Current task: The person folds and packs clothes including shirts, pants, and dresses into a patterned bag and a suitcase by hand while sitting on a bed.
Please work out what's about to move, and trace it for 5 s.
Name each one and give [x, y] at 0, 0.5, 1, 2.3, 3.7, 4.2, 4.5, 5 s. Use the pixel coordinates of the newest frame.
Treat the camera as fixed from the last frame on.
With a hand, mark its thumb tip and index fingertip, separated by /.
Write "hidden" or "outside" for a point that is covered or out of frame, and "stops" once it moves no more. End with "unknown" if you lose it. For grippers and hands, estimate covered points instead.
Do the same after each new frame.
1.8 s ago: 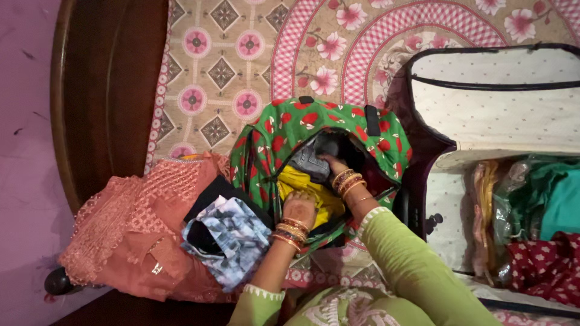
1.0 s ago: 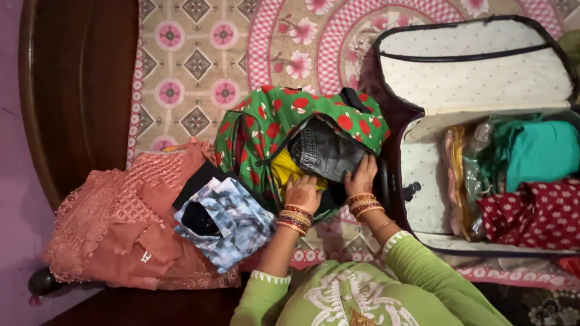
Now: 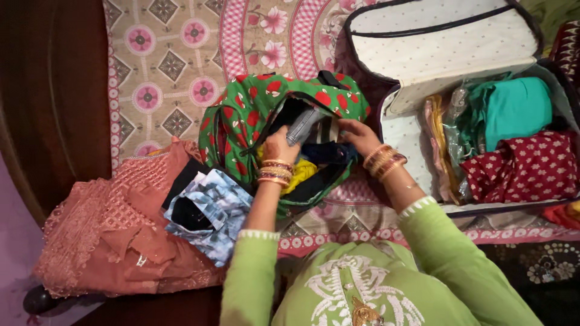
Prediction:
grey denim jeans: [303, 126] [359, 195] [428, 105] [383, 147] [388, 167] [392, 158] [384, 153] [398, 148]
folded striped garment: [324, 129] [324, 129] [324, 129] [324, 129] [324, 129] [324, 129] [324, 129] [281, 110]
green bag with red apple print: [283, 140] [277, 127] [277, 127] [277, 127] [277, 127] [277, 127] [265, 117] [266, 113]
left hand: [299, 140]/[290, 130] [363, 200]/[369, 165] [373, 144]/[376, 121] [336, 165]/[335, 159] [349, 176]/[350, 168] [334, 133]/[334, 129] [248, 111]/[240, 105] [294, 129]/[292, 114]
right hand: [344, 136]/[338, 120] [402, 201]/[390, 144] [456, 119]/[452, 101] [396, 167]/[379, 158] [369, 153]/[372, 128] [374, 153]/[374, 122] [376, 145]/[375, 136] [328, 133]/[315, 124]

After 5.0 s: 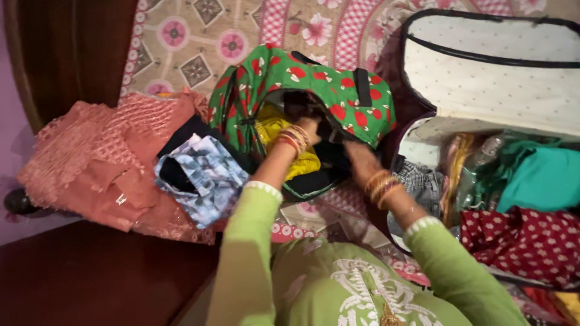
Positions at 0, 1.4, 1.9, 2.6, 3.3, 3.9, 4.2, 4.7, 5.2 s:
folded striped garment: [328, 132] [369, 199] [423, 201] [427, 216] [409, 216] [418, 200] [422, 197] [426, 234] [426, 234]
folded blue patterned shirt with black layer: [201, 178] [201, 178] [201, 178] [201, 178] [201, 178] [201, 178] [201, 178] [179, 159] [160, 136]
green bag with red apple print: [302, 120] [297, 133] stops
left hand: [318, 137]/[321, 120] [352, 209]/[354, 179] [420, 246]/[396, 198] [413, 213]/[410, 184] [282, 219]/[305, 205] [191, 208]/[187, 200] [211, 176]/[168, 194] [207, 166]/[200, 148] [179, 161]/[155, 137]
right hand: [357, 159]/[346, 143] [398, 206]/[372, 198] [422, 231]/[421, 209] [444, 211]/[432, 206] [403, 236]/[387, 218] [395, 223]/[380, 207] [388, 207]/[384, 206] [387, 208]/[387, 194] [375, 213]/[368, 198]

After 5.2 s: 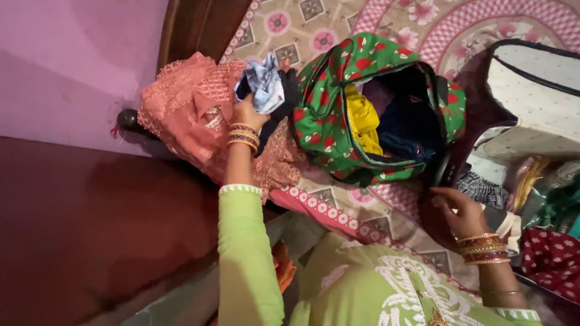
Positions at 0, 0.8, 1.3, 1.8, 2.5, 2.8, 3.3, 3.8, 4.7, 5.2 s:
folded striped garment: [500, 225] [500, 225] [500, 225] [500, 225] [500, 225] [500, 225] [500, 225] [500, 225] [500, 225] [469, 229]
folded blue patterned shirt with black layer: [266, 89] [506, 230] [536, 243] [495, 214] [506, 190] [516, 189] [511, 179] [530, 181] [502, 180] [502, 179]
left hand: [268, 118]/[257, 92] [459, 246]/[491, 250] [467, 231]/[472, 222] [460, 194]/[448, 175] [473, 167]/[464, 152] [472, 180]/[474, 155] [456, 167]/[455, 145] [499, 189]/[505, 160] [458, 213]/[468, 195] [452, 257]/[442, 247]
right hand: [440, 202]/[435, 187] [455, 217]/[421, 206] [553, 252]/[518, 230] [521, 202]/[535, 188] [518, 189]/[506, 181] [533, 208]/[522, 199] [515, 204]/[538, 181] [480, 209]/[520, 174] [478, 219]/[501, 177] [457, 262]/[455, 249]

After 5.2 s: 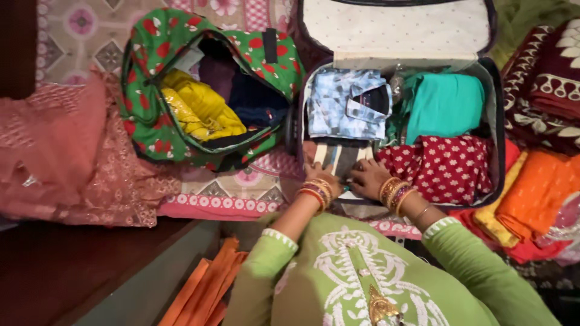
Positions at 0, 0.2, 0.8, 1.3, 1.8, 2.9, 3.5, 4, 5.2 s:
yellow embroidered top: [199, 109] [199, 109] [199, 109] [199, 109] [214, 119] [494, 49] [547, 176] [450, 202] [525, 163]
yellow pleated garment: hidden hidden hidden hidden hidden [395, 127] [468, 95] [402, 151] [428, 138]
green bag with red apple print: [210, 89] [210, 89] [210, 89] [225, 82] [226, 85] [215, 88] stops
left hand: [343, 188]/[337, 182] [338, 186]/[335, 183] [255, 166]/[254, 157] [207, 126]/[184, 107] [200, 143]/[160, 117] [317, 140]/[316, 113] [392, 125]/[417, 133] [387, 129]/[410, 134] [418, 160]/[424, 118]
right hand: [354, 188]/[351, 177] [352, 189]/[350, 184] [351, 158]/[348, 151] [258, 123]/[254, 110] [211, 118]/[227, 105] [482, 90]/[488, 55] [530, 152]/[530, 111] [450, 216]/[443, 185] [437, 175]/[488, 144]

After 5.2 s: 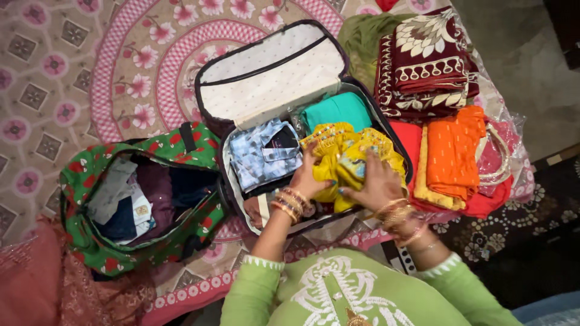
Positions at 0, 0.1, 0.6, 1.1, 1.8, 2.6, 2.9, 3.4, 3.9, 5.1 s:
yellow embroidered top: [370, 158] [374, 156] [426, 144] [380, 155] [398, 86] [334, 117] [334, 117] [334, 117] [334, 117] hidden
yellow pleated garment: [326, 158] [327, 158] [347, 163] [324, 160] [336, 182] [330, 170] [337, 162] [327, 136] [339, 120] [329, 121]
left hand: [330, 180]/[315, 145] [325, 178]/[322, 149] [329, 174]/[320, 154] [333, 172]/[334, 170] [336, 233]/[345, 219] [309, 156]/[312, 147] [308, 160]/[300, 144] [304, 145]/[313, 129] [320, 150]/[331, 136] [339, 146]/[329, 125]
right hand: [343, 188]/[367, 145] [349, 186]/[366, 140] [430, 151]/[427, 145] [339, 186]/[370, 143] [396, 101]/[403, 84] [350, 173]/[345, 163] [330, 181]/[314, 168] [350, 153]/[328, 124] [345, 155]/[336, 125] [350, 123]/[359, 100]

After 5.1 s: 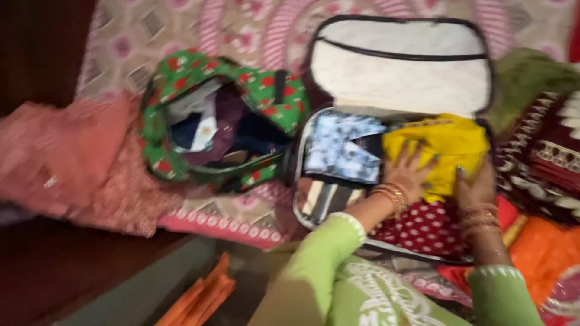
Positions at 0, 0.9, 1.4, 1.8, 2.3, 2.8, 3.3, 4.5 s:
bundle of small colourful clothes: [195, 118] [195, 118] [209, 111] [214, 115] [205, 127] [215, 130] [293, 150] [355, 193]
green bag with red apple print: [222, 122] [222, 122] [222, 122] [235, 124] [238, 122] [211, 116] [194, 161] [194, 161]
left hand: [432, 186]/[436, 158] [281, 167]/[271, 159] [238, 114]/[224, 99] [227, 119]/[217, 104] [216, 109]/[209, 97] [196, 135]/[208, 119] [273, 140]/[295, 108] [332, 215]/[354, 202]
right hand: [460, 170]/[488, 154] [345, 214]/[352, 191] [318, 210]/[330, 193] [314, 216]/[329, 200] [320, 213]/[331, 201] [321, 211]/[329, 202] [324, 247]/[332, 224] [389, 209]/[387, 193]

